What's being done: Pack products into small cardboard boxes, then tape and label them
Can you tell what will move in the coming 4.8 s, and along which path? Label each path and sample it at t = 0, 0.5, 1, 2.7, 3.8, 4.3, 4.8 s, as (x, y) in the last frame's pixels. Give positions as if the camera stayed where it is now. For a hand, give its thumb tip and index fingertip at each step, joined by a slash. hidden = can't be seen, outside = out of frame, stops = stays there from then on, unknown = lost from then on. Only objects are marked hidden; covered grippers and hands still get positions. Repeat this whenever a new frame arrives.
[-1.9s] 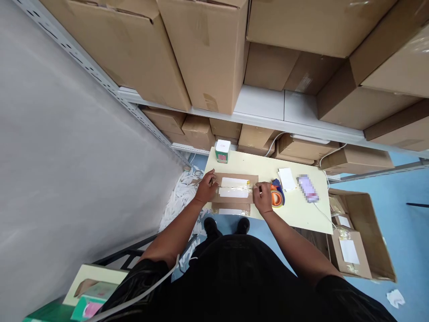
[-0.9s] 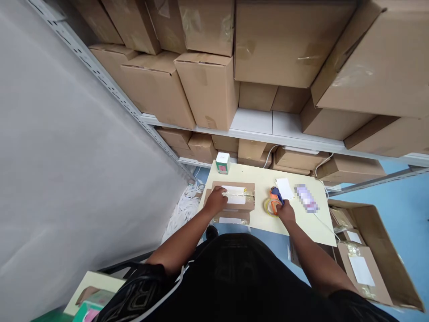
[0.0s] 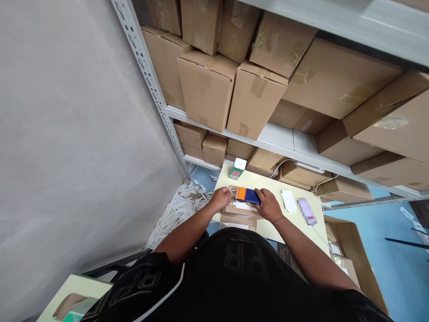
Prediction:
small cardboard box with white labels: (241, 209) (241, 209) (248, 210) (250, 204) (252, 210) (255, 206) (252, 206)
orange and blue tape dispenser: (247, 196) (251, 200) (251, 199) (279, 219) stops
left hand: (228, 191)/(231, 193) (225, 200)/(225, 202) (243, 214)/(240, 195) (237, 197)/(235, 193) (230, 206)/(230, 205) (236, 200)/(238, 197) unknown
right hand: (258, 203)/(255, 190) (259, 206)/(257, 193) (260, 206)/(257, 193) (282, 220)/(283, 220) (275, 227)/(269, 224) (286, 210)/(273, 210) (272, 224)/(269, 213)

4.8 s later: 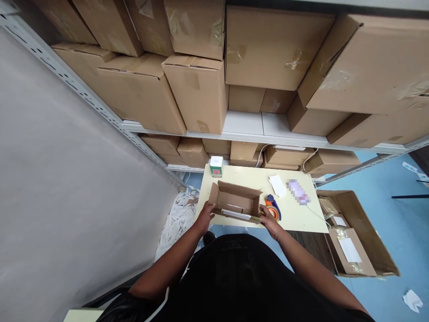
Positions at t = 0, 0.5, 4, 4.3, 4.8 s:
small cardboard box with white labels: (236, 202) (236, 205) outside outside outside
wad of white scrap paper: hidden hidden outside hidden (234, 205)
right hand: (257, 216)/(255, 206) (256, 205)/(255, 203) outside outside outside

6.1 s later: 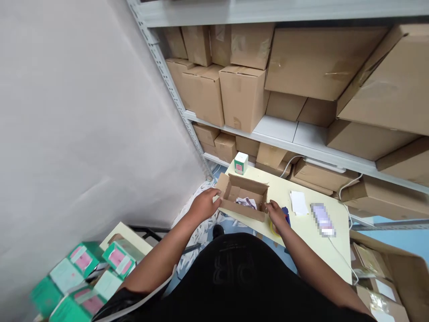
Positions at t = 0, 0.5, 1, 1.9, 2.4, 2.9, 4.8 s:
small cardboard box with white labels: (244, 198) (242, 194) (242, 194) (244, 194) (245, 199) (242, 211) outside
green and white product carton: (241, 163) (243, 159) (240, 151) (242, 195) stops
left hand: (221, 198)/(222, 193) (246, 160)/(240, 153) (232, 145)/(228, 140) (225, 191)/(227, 182) (228, 196)/(224, 187) (219, 222)/(210, 213) outside

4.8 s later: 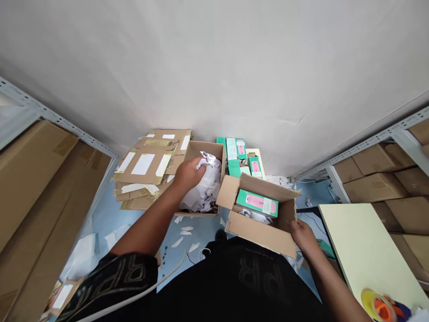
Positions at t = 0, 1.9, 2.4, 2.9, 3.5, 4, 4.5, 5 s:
small cardboard box with white labels: (261, 216) (397, 247) (394, 241) (405, 240) (396, 239) (395, 241) (405, 235) (403, 233)
orange and blue tape dispenser: (384, 308) (384, 308) (384, 308) (384, 308) (384, 308) (378, 293) (413, 237) (420, 248)
wad of white scrap paper: (207, 162) (388, 243) (388, 243) (388, 243) hidden hidden hidden hidden
left hand: (204, 165)/(206, 161) (386, 223)/(381, 218) (388, 219)/(385, 223) (403, 221)/(412, 214) (395, 219)/(389, 218) (390, 226)/(388, 229) (418, 221)/(408, 229) (380, 200)/(375, 205)

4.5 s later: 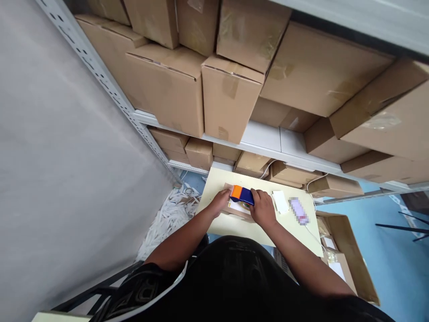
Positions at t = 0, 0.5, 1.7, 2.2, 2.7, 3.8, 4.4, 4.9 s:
orange and blue tape dispenser: (242, 195) (249, 195) (262, 205) (270, 217) (272, 224) (271, 223) (274, 233) (246, 248)
left hand: (231, 187)/(236, 191) (210, 186)/(214, 189) (230, 196)/(229, 185) (231, 196)/(229, 185) (226, 195)/(223, 187) (239, 210)/(237, 210) (276, 218)/(269, 217) (256, 216)/(257, 212)
right hand: (254, 204)/(251, 190) (257, 204)/(254, 190) (271, 212)/(269, 200) (279, 222)/(275, 213) (278, 226)/(277, 223) (277, 226)/(279, 224) (281, 241)/(281, 230) (253, 257)/(252, 247)

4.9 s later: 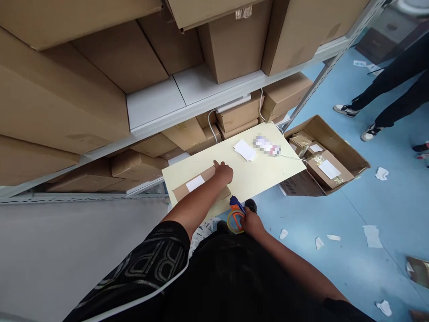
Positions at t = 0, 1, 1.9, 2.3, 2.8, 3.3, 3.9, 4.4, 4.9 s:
small cardboard box with white labels: (200, 190) (198, 212) (193, 184) (186, 184) (197, 192) (191, 184) (184, 186) (186, 187) (189, 186)
orange and blue tape dispenser: (237, 216) (215, 187) (226, 200) (223, 180) (223, 184) (236, 202) (219, 182) (220, 208) (243, 192)
left hand: (231, 183)/(232, 178) (217, 232)/(212, 206) (218, 196)/(202, 180) (205, 195)/(199, 179) (212, 222)/(209, 194) (210, 200)/(203, 183) (207, 198)/(201, 181) (209, 196)/(202, 180) (176, 200)/(162, 193)
right hand: (245, 218)/(243, 210) (222, 188)/(220, 184) (233, 204)/(231, 199) (232, 186)/(230, 180) (227, 186)/(227, 181) (239, 203)/(236, 196) (226, 186)/(225, 178) (224, 204)/(218, 200) (249, 194)/(246, 192)

